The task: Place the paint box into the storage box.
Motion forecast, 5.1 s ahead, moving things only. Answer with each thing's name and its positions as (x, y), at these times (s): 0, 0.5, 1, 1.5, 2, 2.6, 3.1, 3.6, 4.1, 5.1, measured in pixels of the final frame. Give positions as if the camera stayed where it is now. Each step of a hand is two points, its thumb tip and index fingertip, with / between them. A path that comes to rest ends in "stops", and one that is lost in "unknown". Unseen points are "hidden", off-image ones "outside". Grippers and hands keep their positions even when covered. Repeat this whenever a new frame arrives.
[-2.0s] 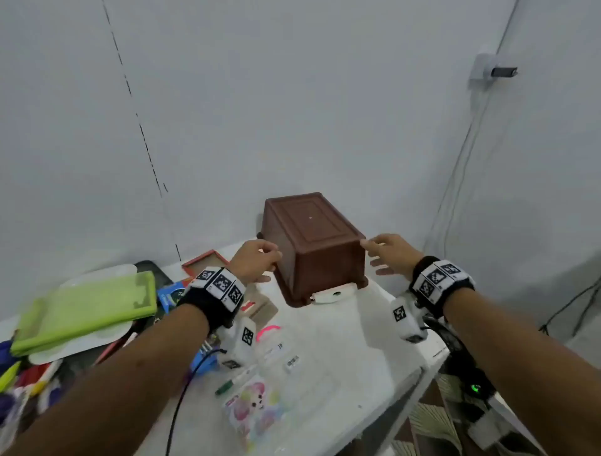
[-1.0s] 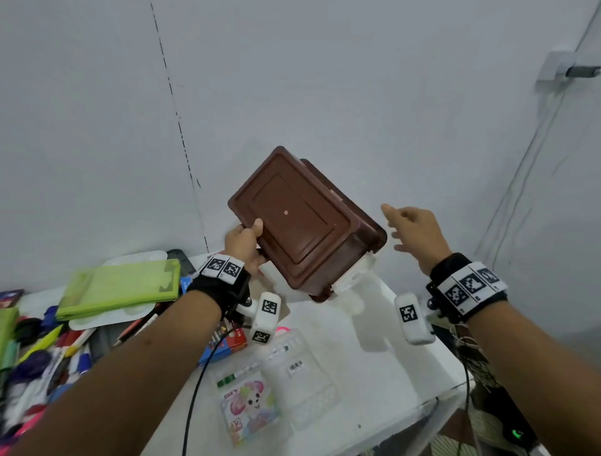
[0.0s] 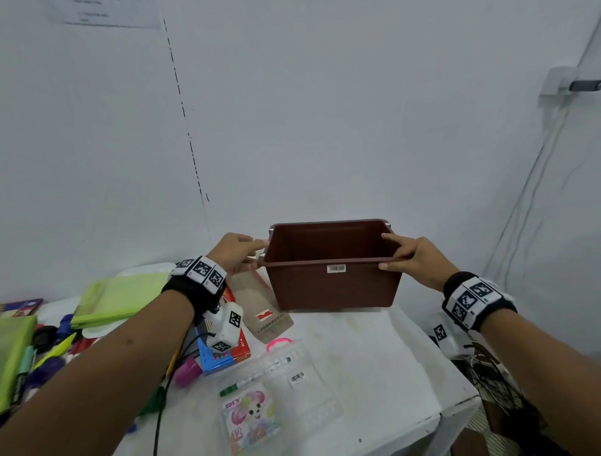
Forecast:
brown plastic storage box: (332, 265) (343, 261) (326, 262) (347, 284) (391, 326) (346, 329) (340, 313) stops
gray storage box lid: (119, 360) (119, 360) (119, 360) (119, 360) (119, 360) (119, 360) (119, 360) (119, 360) (119, 360) (42, 317)
flat lime green case lid: (120, 298) (120, 298) (120, 298) (120, 298) (120, 298) (120, 298) (120, 298) (120, 298) (143, 290) (87, 278)
white plastic palette: (103, 328) (103, 328) (103, 328) (103, 328) (103, 328) (103, 328) (103, 328) (103, 328) (103, 328) (83, 269)
blue colored pencil box: (218, 343) (218, 343) (218, 343) (218, 343) (218, 343) (218, 343) (218, 343) (218, 343) (218, 343) (211, 321)
left hand: (269, 244)/(261, 247) (281, 250)/(272, 237) (268, 261)/(253, 233) (296, 293)/(285, 263) (331, 339)/(314, 298) (269, 319)/(256, 301) (172, 360)/(176, 358) (89, 342)/(94, 336) (137, 325)/(152, 285) (120, 296)/(116, 243)
right hand: (382, 268)/(385, 269) (394, 251)/(395, 241) (384, 254)/(388, 248) (410, 269)/(416, 249) (473, 313)/(477, 287) (418, 296)/(427, 283) (289, 259)/(295, 242) (174, 287)/(184, 281) (193, 270)/(196, 269) (170, 240)/(173, 236)

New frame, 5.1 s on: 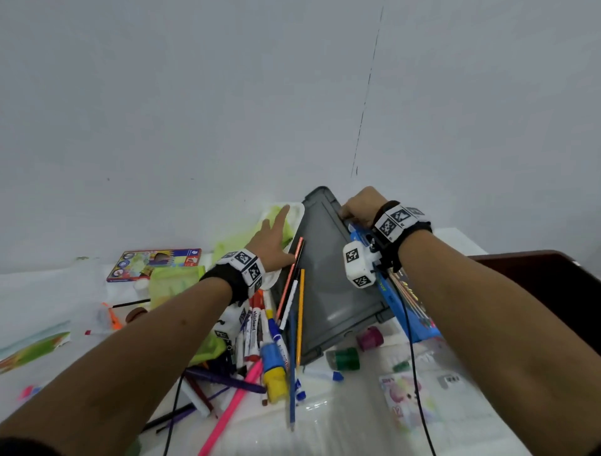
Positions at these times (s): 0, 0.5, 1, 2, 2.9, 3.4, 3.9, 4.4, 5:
gray storage box lid: (333, 277) (324, 254) (341, 204) (520, 143) (566, 191) (483, 233) (470, 229) (445, 244) (430, 247)
flat lime green case lid: (254, 237) (253, 217) (266, 236) (256, 265) stops
white plastic palette: (284, 230) (263, 210) (276, 225) hidden hidden (293, 251) stops
blue colored pencil box: (399, 296) (410, 302) (388, 303) (366, 315) stops
left hand: (293, 258)/(287, 207) (263, 243)/(265, 217) (273, 269)/(276, 238) (384, 208)/(399, 181) (449, 202)/(457, 198) (399, 266)/(400, 254) (418, 261)/(413, 244) (401, 268)/(392, 245) (392, 266)/(375, 240)
right hand: (344, 211)/(339, 207) (359, 193)/(358, 195) (398, 190)/(397, 181) (494, 196)/(498, 206) (597, 180)/(599, 184) (523, 236)/(521, 235) (514, 224)/(516, 228) (487, 252)/(496, 253) (477, 253)/(478, 250)

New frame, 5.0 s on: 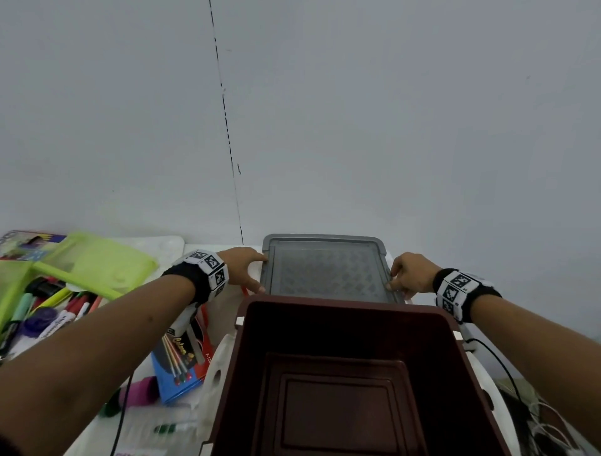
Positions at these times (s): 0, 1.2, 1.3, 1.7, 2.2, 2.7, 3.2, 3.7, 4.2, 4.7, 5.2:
gray storage box lid: (327, 271) (287, 270) stops
yellow paint pot: (24, 403) (24, 403) (24, 403) (24, 403) (41, 372) (100, 324) (95, 326) stops
translucent lime green case tray: (11, 287) (11, 287) (11, 287) (11, 287) outside outside outside outside outside outside outside
left hand: (264, 288)/(266, 253) (43, 251)/(52, 241) (10, 259)/(20, 252) outside/(18, 309) outside outside outside outside outside outside outside
right hand: (390, 288)/(397, 284) (83, 192)/(96, 194) (44, 208)/(59, 210) (20, 342)/(51, 326) (11, 394)/(37, 352) (90, 328)/(102, 301) outside outside outside outside outside

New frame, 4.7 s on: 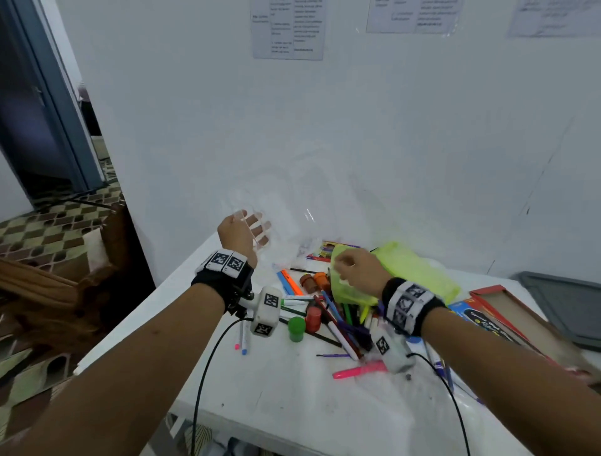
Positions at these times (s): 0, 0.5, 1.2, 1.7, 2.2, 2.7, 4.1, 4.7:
clear plastic paint box: (286, 207) (350, 253) (471, 355) (490, 397) (442, 403) (417, 376) (402, 361) (394, 366)
dark green paint pot: (486, 384) (486, 384) hidden hidden hidden hidden (488, 323) (460, 320)
left hand: (242, 218)/(249, 213) (301, 240)/(312, 243) (419, 397)/(389, 406) (401, 386)/(393, 373) (397, 344)/(382, 337) (378, 328)/(367, 332) (356, 324)/(352, 315) (356, 315)/(354, 312)
right hand: (333, 263)/(335, 267) (403, 254)/(400, 253) (539, 354)/(532, 330) (567, 412)/(561, 362) (496, 404)/(493, 352) (468, 366)/(465, 330) (476, 326)/(476, 315) (440, 322)/(445, 317)

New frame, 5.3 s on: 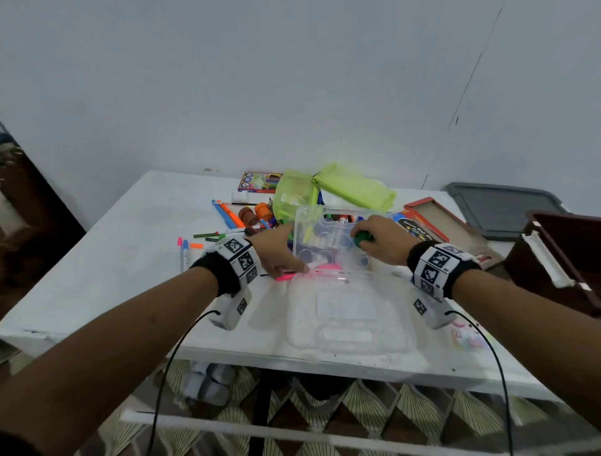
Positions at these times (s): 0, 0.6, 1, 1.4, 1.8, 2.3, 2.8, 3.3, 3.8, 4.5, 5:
dark green paint pot: (362, 238) (316, 287) (307, 299) (307, 295) stops
yellow paint pot: (377, 233) (377, 233) (377, 233) (377, 233) (377, 233) (377, 233) (388, 231) (422, 224) (477, 251) (475, 261) (404, 254)
magenta paint pot: (427, 271) (427, 271) (427, 271) (427, 271) (427, 271) (427, 271) (427, 271) (427, 271) (427, 271) (428, 278) (355, 248)
left hand: (308, 272)/(300, 239) (305, 294)/(299, 243) (292, 292)/(291, 241) (300, 282)/(303, 245) (301, 262)/(295, 252) (286, 250)/(285, 243) (286, 250)/(281, 242) (304, 230)/(290, 219) (385, 230)/(384, 220) (441, 273)/(442, 268) (364, 243)/(360, 233)
right hand: (362, 241)/(354, 238) (315, 296)/(306, 282) (307, 310)/(299, 291) (309, 309)/(299, 284) (374, 252)/(371, 246) (396, 259)/(391, 250) (379, 237)/(378, 230) (426, 230)/(418, 226) (472, 260)/(473, 247) (465, 269)/(468, 259) (400, 258)/(402, 244)

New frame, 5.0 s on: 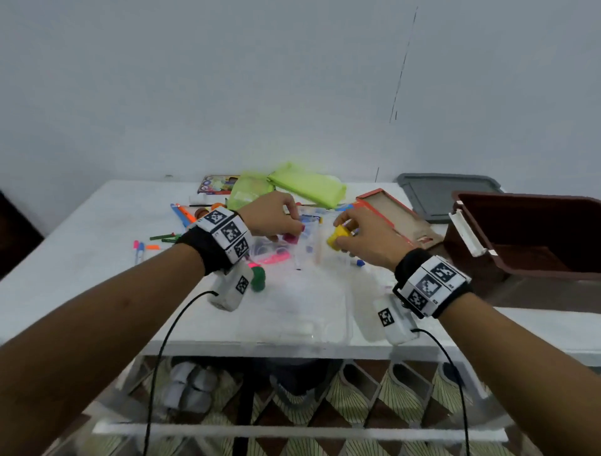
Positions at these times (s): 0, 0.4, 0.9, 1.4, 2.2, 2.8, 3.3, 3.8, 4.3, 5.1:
yellow paint pot: (338, 238) (295, 267) (294, 281) (292, 283) stops
magenta paint pot: (292, 235) (275, 265) (276, 280) (274, 280) (273, 280) (273, 280) (273, 280) (273, 280) (273, 280) hidden
light green paint pot: (189, 254) (189, 254) (189, 254) (189, 254) (193, 262) (193, 255) (203, 235) (296, 253) (317, 274) (316, 281)
red paint pot: (207, 244) (207, 244) (207, 244) (207, 244) (207, 244) (205, 245) (242, 225) (345, 264) (337, 282) (335, 283)
left hand: (300, 229)/(297, 221) (276, 273)/(277, 258) (280, 284)/(281, 268) (280, 287)/(278, 266) (200, 245)/(202, 243) (191, 258)/(183, 246) (184, 231)/(188, 225) (294, 257)/(296, 240) (315, 278)/(319, 262) (317, 291)/(318, 273)
right hand: (333, 241)/(335, 228) (291, 276)/(289, 256) (295, 287)/(291, 268) (292, 292)/(289, 268) (251, 240)/(254, 229) (197, 243)/(201, 236) (240, 230)/(230, 231) (336, 267)/(341, 250) (328, 288)/(329, 271) (329, 291)/(327, 277)

